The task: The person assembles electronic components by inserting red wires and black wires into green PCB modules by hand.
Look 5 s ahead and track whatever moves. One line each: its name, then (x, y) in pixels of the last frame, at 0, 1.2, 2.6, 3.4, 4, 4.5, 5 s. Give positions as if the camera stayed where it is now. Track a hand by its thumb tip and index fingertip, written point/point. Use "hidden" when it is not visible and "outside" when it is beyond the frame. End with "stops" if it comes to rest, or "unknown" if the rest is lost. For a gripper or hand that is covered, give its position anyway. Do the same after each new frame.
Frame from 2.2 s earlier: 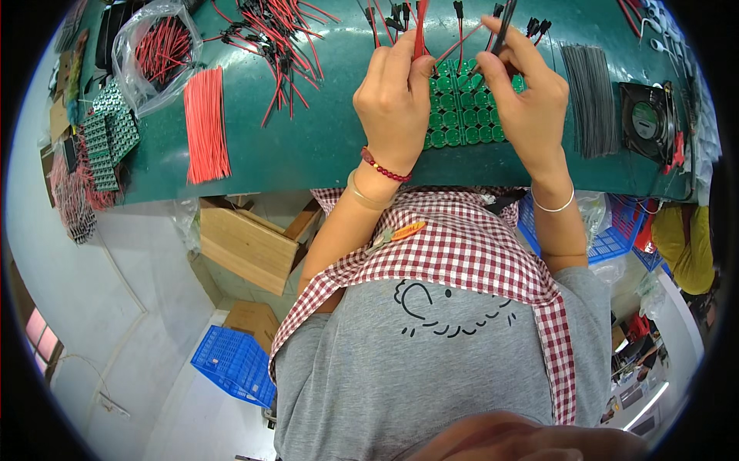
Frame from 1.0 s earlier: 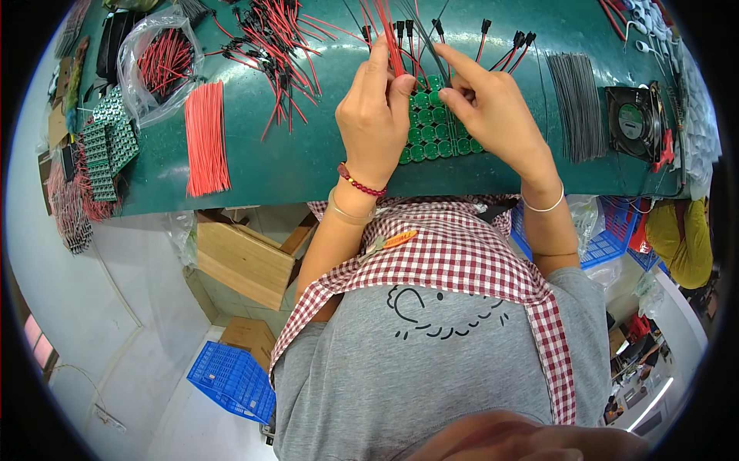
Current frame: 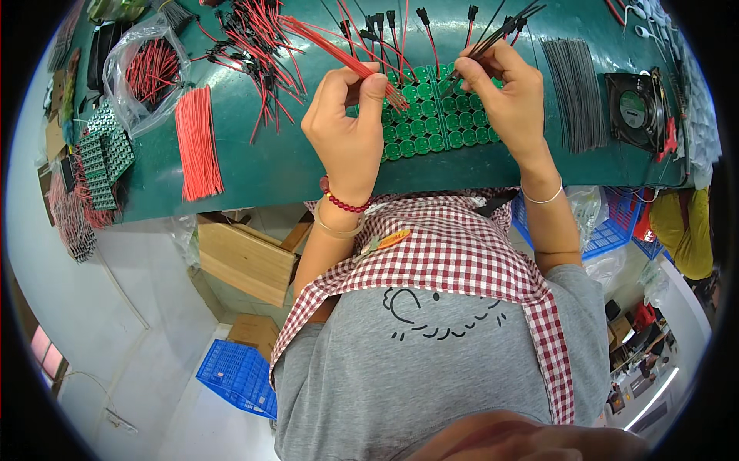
bunch of red wires: (346, 61) (407, 47) (405, 42) (379, 103) (384, 75) (228, 114) (202, 136)
bunch of black wires: (494, 39) (470, 40) (437, 39) (406, 117) (427, 110) (298, 136) (261, 152)
left hand: (381, 72)/(371, 70) (417, 70)/(407, 68) (419, 66)/(409, 51) (407, 126)/(405, 124) (404, 107)/(407, 102) (255, 112)/(282, 107) (236, 145)/(264, 142)
right hand: (460, 62)/(465, 58) (451, 62)/(462, 52) (440, 64)/(437, 40) (418, 140)/(427, 137) (424, 134)/(435, 151) (457, 178)/(462, 175) outside/(394, 17)

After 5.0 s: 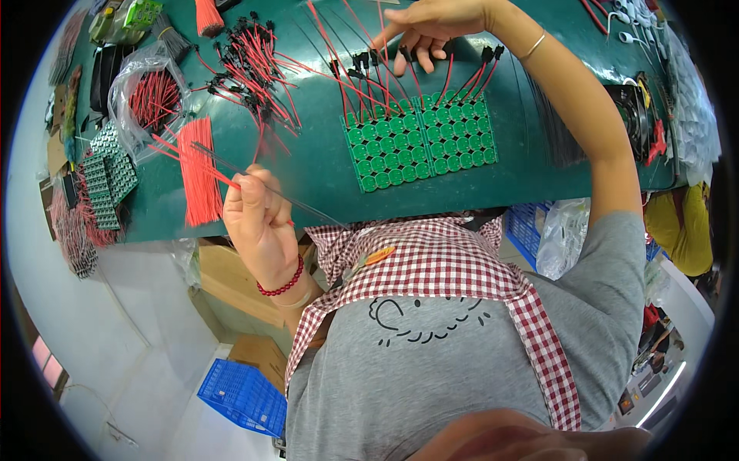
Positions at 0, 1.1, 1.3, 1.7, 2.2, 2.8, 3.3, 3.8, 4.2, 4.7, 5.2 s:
bunch of red wires: (208, 171) (226, 160) (228, 162) (227, 162) (229, 161) (229, 160) (279, 147) (333, 111) (322, 118) (380, 100) (225, 139)
bunch of black wires: (263, 186) (275, 169) (277, 170) (275, 169) (276, 169) (279, 170) (312, 146) (372, 116) (418, 140) (474, 69) (556, 109)
single black wire: hidden (466, 71) (455, 72) (447, 72) (444, 74) (427, 62) hidden hidden hidden hidden hidden
left hand: (240, 179)/(265, 175) (264, 163)/(281, 154) (266, 166)/(283, 158) (266, 165)/(282, 158) (267, 166)/(283, 158) (270, 167)/(286, 162) (320, 153)/(332, 156) (375, 125)/(382, 127) (353, 130)/(367, 123) (394, 115)/(398, 103) (252, 166)/(246, 151)
right hand: (391, 11)/(384, 48) (449, 91)/(438, 86) (439, 91)/(429, 87) (434, 90)/(424, 87) (432, 93)/(420, 89) (419, 86)/(407, 79) (424, 103)/(414, 93) (396, 178)/(403, 179) (414, 181)/(419, 176) (452, 95)/(453, 88) (544, 117)/(549, 121)

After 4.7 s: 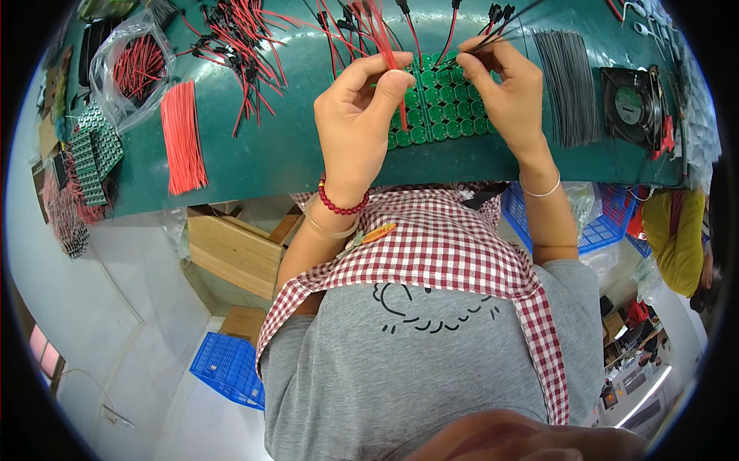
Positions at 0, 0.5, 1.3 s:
bunch of red wires: (387, 55) (213, 95) (238, 123)
bunch of black wires: (491, 35) (572, 89) hidden
left hand: (402, 72)/(407, 60) (241, 124)/(236, 108) (266, 126)/(269, 126)
right hand: (465, 59)/(467, 51) (559, 95)/(563, 100) (526, 95)/(531, 100)

